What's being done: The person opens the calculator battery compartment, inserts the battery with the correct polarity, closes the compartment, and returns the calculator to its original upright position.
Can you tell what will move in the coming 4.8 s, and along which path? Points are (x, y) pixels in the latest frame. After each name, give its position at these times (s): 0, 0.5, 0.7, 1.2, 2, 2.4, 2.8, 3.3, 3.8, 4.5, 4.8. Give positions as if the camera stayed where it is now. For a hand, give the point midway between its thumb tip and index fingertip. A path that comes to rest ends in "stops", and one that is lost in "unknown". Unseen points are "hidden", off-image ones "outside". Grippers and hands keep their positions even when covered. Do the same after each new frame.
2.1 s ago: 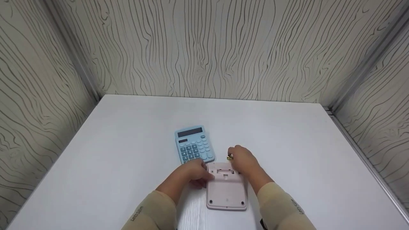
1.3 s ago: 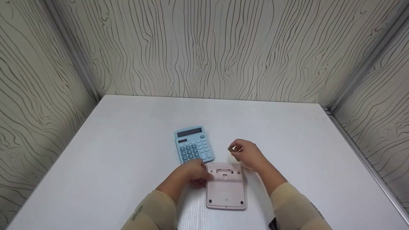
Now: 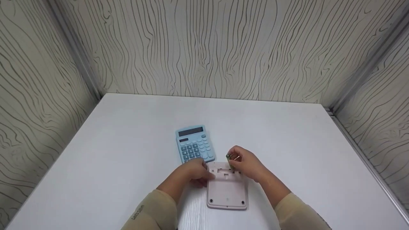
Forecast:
green and gold battery: (231, 162) (229, 165) (228, 166) (225, 167) (221, 170) stops
right hand: (234, 165) (232, 168) (232, 170) (229, 173) (225, 176) stops

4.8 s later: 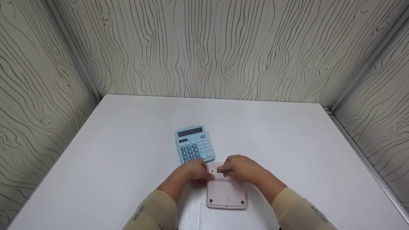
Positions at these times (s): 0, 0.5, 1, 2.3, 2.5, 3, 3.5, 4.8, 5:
pink battery cover: hidden hidden hidden (247, 168) (247, 168) (248, 166) (249, 163) (227, 169) (224, 169)
right hand: (226, 177) (231, 169) (246, 166) (251, 175) (251, 175) (254, 173) (253, 167) (227, 175) (226, 176)

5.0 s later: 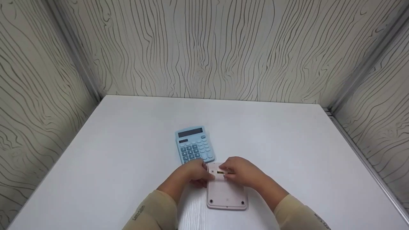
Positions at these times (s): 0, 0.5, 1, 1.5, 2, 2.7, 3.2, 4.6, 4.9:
right hand: (227, 177) (228, 177) (228, 178) (228, 178) (228, 179) (228, 179) (228, 179) (236, 177) (238, 176)

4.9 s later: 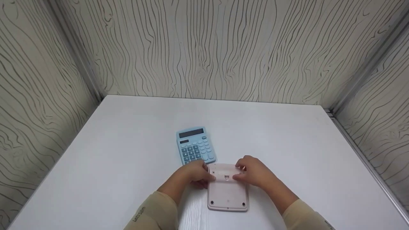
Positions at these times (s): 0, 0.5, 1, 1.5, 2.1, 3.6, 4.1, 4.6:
pink calculator: (228, 187) (228, 187) (228, 187) (229, 188) (229, 181) (226, 170) (226, 168) (230, 167)
pink battery cover: (226, 173) (226, 173) (227, 173) (229, 174) (229, 167) (219, 158) (218, 158) hidden
left hand: (217, 182) (217, 182) (217, 182) (219, 183) (219, 175) (223, 158) (224, 155) (229, 154)
right hand: (238, 177) (240, 178) (242, 178) (243, 179) (245, 170) (227, 156) (227, 152) (233, 159)

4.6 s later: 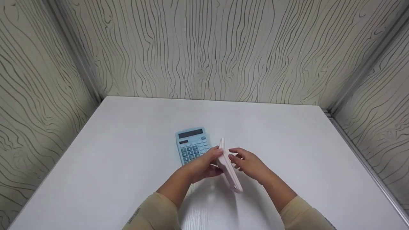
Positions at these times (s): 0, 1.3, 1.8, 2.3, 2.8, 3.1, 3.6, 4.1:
pink calculator: (229, 167) (232, 159) (232, 157) (229, 153) (230, 153) (231, 152) (237, 145) (241, 144)
left hand: (228, 153) (229, 152) (226, 148) (220, 145) (217, 144) (218, 144) (224, 149) (231, 157)
right hand: (233, 158) (234, 160) (238, 154) (245, 151) (249, 149) (252, 148) (259, 143) (264, 142)

